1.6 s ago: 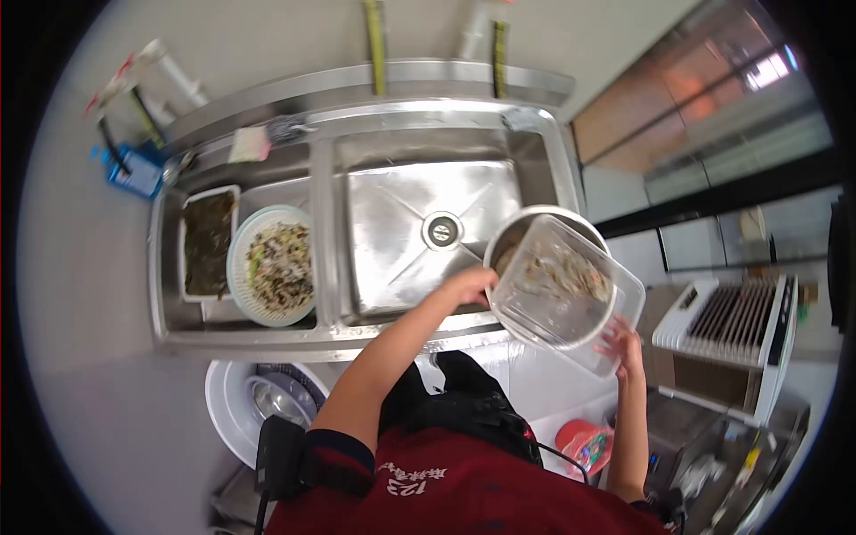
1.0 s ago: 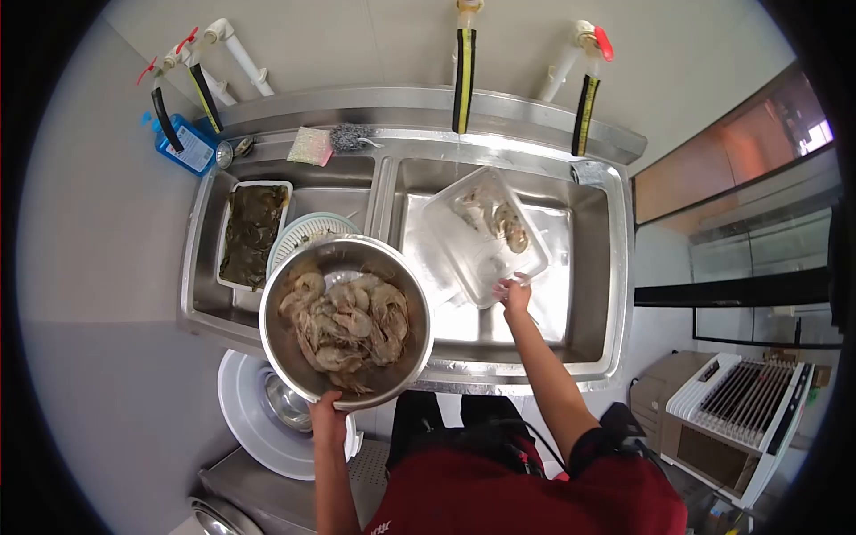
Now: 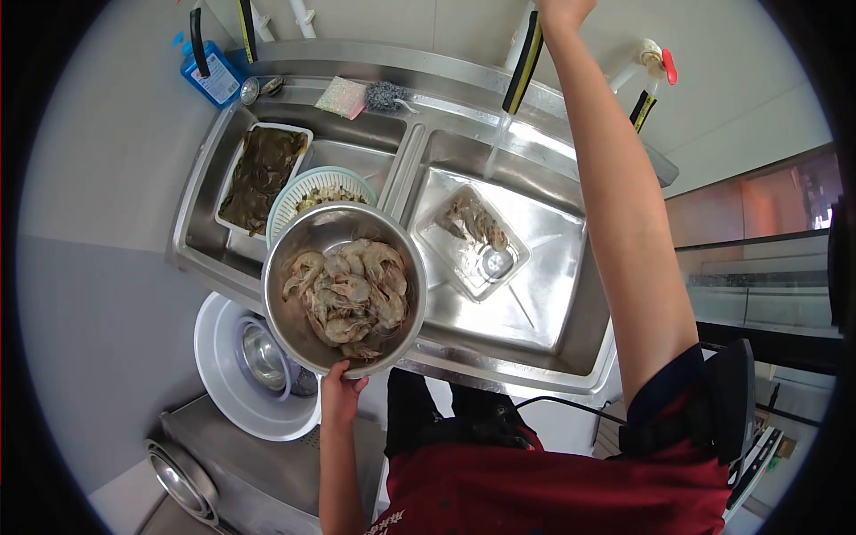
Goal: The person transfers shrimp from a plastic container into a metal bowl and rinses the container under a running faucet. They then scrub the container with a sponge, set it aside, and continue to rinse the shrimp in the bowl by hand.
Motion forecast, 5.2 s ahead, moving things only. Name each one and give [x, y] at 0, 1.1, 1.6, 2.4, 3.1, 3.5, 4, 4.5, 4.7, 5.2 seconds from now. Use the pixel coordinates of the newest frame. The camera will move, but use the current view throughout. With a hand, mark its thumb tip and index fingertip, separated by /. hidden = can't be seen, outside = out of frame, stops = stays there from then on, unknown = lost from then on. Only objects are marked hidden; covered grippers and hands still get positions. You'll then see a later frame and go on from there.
raw gray shrimp: hidden hidden hidden hidden hidden hidden [449, 231] [464, 247] [464, 234] [469, 212]
left hand: [344, 362]/[348, 354] [313, 413]/[325, 405] [406, 389]/[417, 384] [429, 377]/[438, 374] [452, 239]/[437, 247] [446, 231]/[439, 242] [451, 239]/[439, 240] [460, 247]/[461, 245] [462, 233]/[462, 233] [464, 218]/[464, 217]
right hand: outside [500, 167]/[485, 168] [513, 284]/[516, 292] [512, 279]/[518, 280] [473, 244]/[477, 227] [477, 253]/[483, 239] [472, 223]/[479, 214] [488, 250]/[488, 248] [465, 241]/[465, 244] [471, 225]/[469, 228]

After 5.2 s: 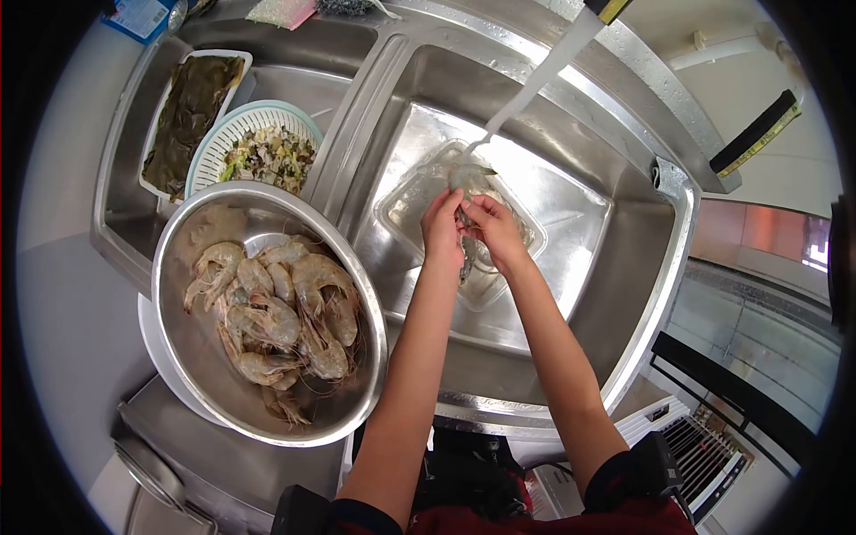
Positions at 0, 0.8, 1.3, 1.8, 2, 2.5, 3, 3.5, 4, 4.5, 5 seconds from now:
raw gray shrimp: [467, 181] [464, 178] [477, 181] [466, 176] [471, 179] [469, 166] [463, 160] [459, 156] [545, 182] [583, 208] [583, 208]
raw gray shrimp: hidden hidden hidden hidden hidden hidden hidden hidden hidden [465, 173] [455, 157]
left hand: [458, 190]/[457, 184] [447, 168]/[459, 169] [462, 169]/[455, 163] [451, 167]/[448, 158] [457, 168]/[452, 159] [462, 166]/[464, 166] [448, 148]/[452, 151] [435, 154]/[438, 153] [474, 249]/[462, 230] [463, 180]/[459, 178] [448, 146]/[451, 142]
right hand: [467, 203]/[463, 205] [472, 201]/[464, 201] [485, 191]/[489, 179] [478, 201]/[481, 195] [472, 194]/[474, 188] [476, 189]/[474, 185] [465, 156]/[460, 158] [465, 149]/[457, 145] [548, 170]/[546, 165] [482, 200]/[480, 201] [472, 182]/[469, 176]

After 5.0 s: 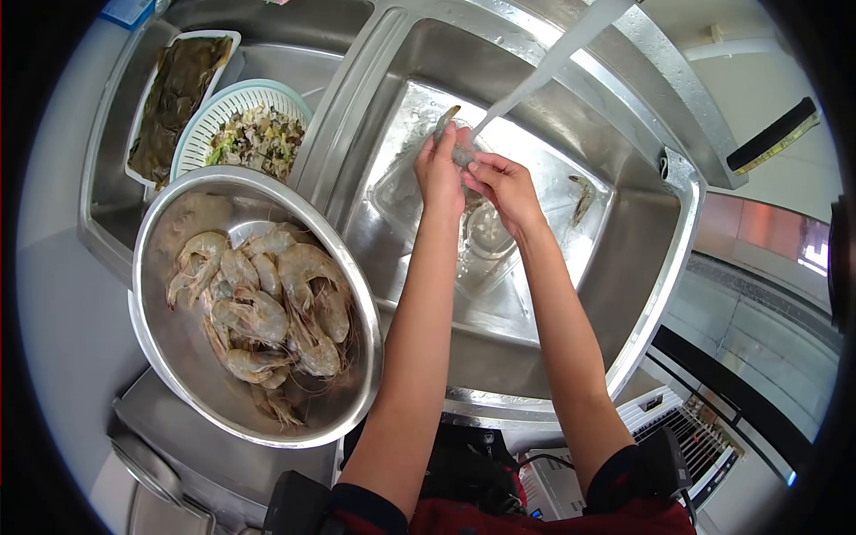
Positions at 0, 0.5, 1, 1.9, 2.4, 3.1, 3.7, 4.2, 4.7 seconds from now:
raw gray shrimp: [455, 138] [486, 156] [580, 199] stops
raw gray shrimp: hidden hidden hidden [464, 134] [561, 178] [572, 197] stops
raw gray shrimp: hidden hidden hidden [435, 143] [485, 146] [538, 215] [588, 186] hidden hidden
raw gray shrimp: hidden hidden hidden hidden hidden hidden hidden [460, 167] [502, 156]
left hand: [448, 126]/[451, 122] [453, 125]/[468, 131] [467, 207]/[457, 184] [435, 155]/[437, 144] [470, 134]/[480, 131] [528, 211]/[533, 207] [427, 192]/[412, 182] [427, 176]/[414, 173] [429, 192]/[418, 185]
right hand: [474, 165]/[469, 158] [513, 161]/[509, 155] [499, 230]/[511, 209] [480, 135]/[468, 126] [576, 184]/[562, 172] [549, 223]/[534, 220] [469, 182]/[482, 177] [461, 173]/[461, 175] [514, 148]/[509, 142]

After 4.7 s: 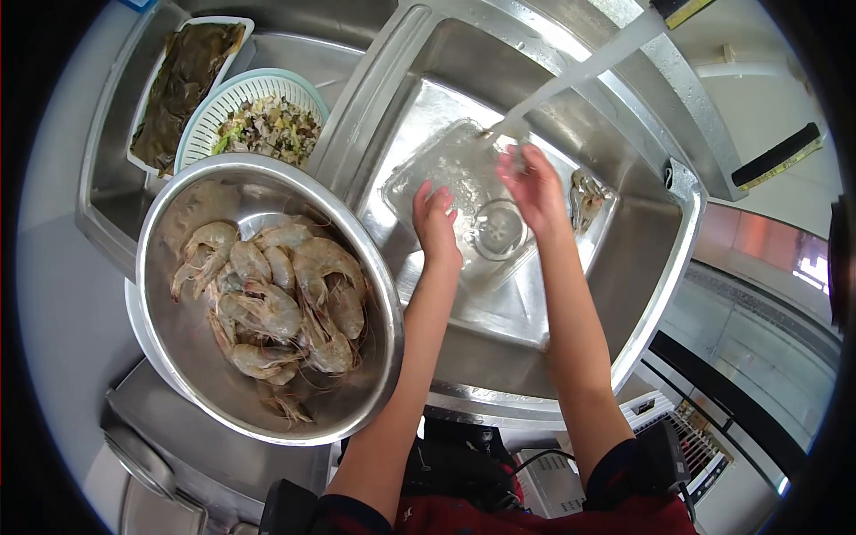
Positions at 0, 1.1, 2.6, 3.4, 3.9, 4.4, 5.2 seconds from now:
clear plastic container: [465, 205] [485, 209] [424, 30] [390, 30] [288, 56] [559, 214] [521, 177]
raw gray shrimp: [515, 159] [565, 185] stops
left hand: [442, 190]/[429, 183] [449, 241]/[428, 218] [371, 110]/[332, 128] [360, 115]/[312, 142] [413, 95]/[406, 83] [502, 240]/[488, 221] [495, 245]/[465, 213]
right hand: [528, 152]/[523, 145] [537, 254]/[542, 264] [589, 87]/[603, 98] [520, 67]/[553, 76] [673, 271]/[729, 383] [600, 281]/[611, 280] [671, 190]/[691, 192]

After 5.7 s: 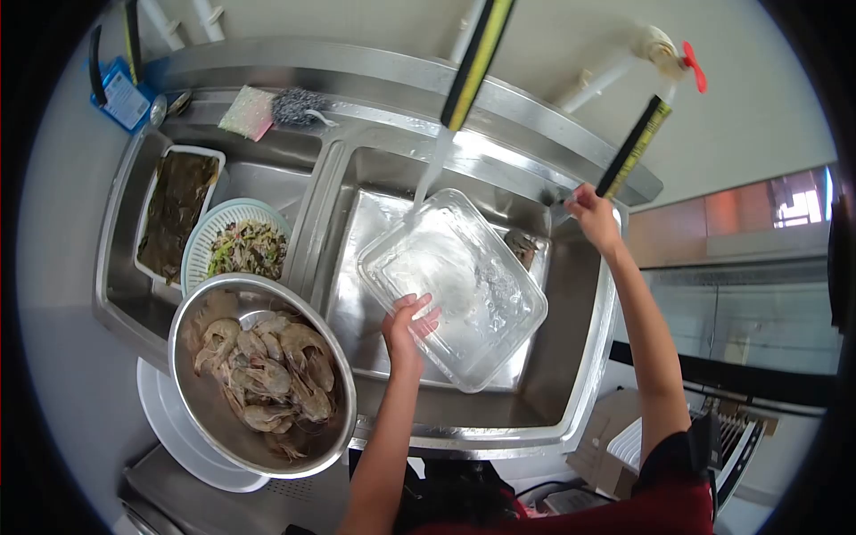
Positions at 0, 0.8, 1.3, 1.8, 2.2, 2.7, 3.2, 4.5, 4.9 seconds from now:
clear plastic container: [452, 289] [454, 302] [445, 294] [444, 295] [441, 295] [449, 297] [427, 300] [416, 268] [397, 254]
gray scouring sponge: [562, 209] [404, 226] [418, 201] [417, 207] [422, 213] [370, 247] [434, 219] [426, 335] [436, 326]
left hand: [412, 304]/[414, 296] [409, 301]/[403, 280] [399, 299]/[394, 277] [400, 302]/[395, 274] [403, 301]/[396, 275] [420, 294]/[415, 275] [401, 303]/[388, 282] [392, 305]/[366, 275] [384, 297]/[365, 280]
right hand: [567, 203]/[571, 200] [426, 229]/[417, 212] [427, 212]/[411, 197] [444, 209]/[424, 197] [436, 216]/[414, 196] [396, 242]/[392, 224] [437, 226]/[439, 208] [423, 319]/[415, 314] [440, 307]/[436, 304]

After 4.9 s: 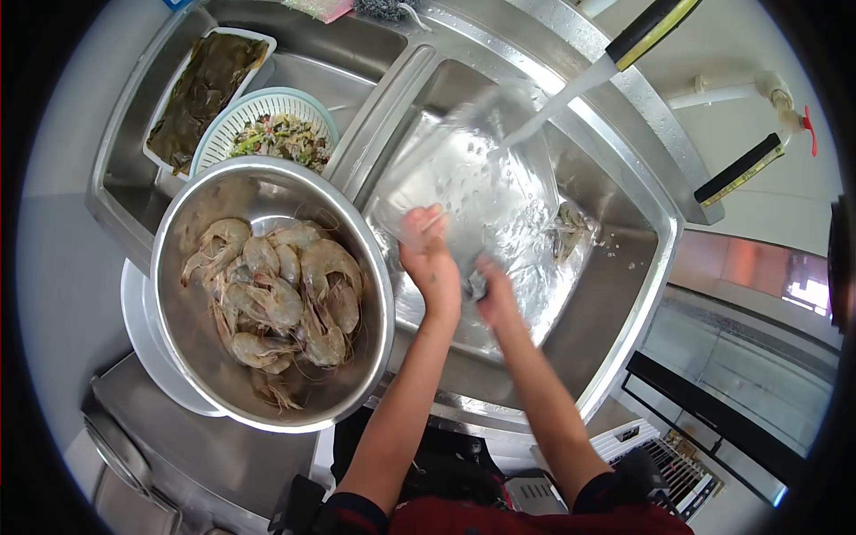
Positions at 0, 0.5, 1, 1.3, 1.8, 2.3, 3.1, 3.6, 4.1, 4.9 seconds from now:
clear plastic container: [468, 187] [514, 213] [481, 209] [482, 216] [498, 207] [507, 241] [498, 165] [512, 176] [542, 233] [560, 287]
gray scouring sponge: [477, 281] [599, 230] [462, 284] [514, 240] [491, 214] hidden hidden hidden hidden [593, 222]
left hand: [440, 233]/[422, 208] [442, 243]/[427, 224] [447, 248]/[439, 228] [436, 257]/[435, 237] [435, 238]/[443, 232] [472, 277]/[459, 263] [410, 210]/[439, 215] [413, 222]/[449, 247] [431, 254]/[457, 273] [517, 319]/[532, 270]
right hand: [482, 261]/[477, 257] [597, 224]/[596, 210] [471, 264]/[469, 257] [521, 218]/[511, 215] [466, 250]/[472, 212] [479, 302]/[473, 269] [506, 230]/[522, 171] [504, 195]/[515, 146] [652, 183]/[616, 177] [626, 310]/[623, 303]

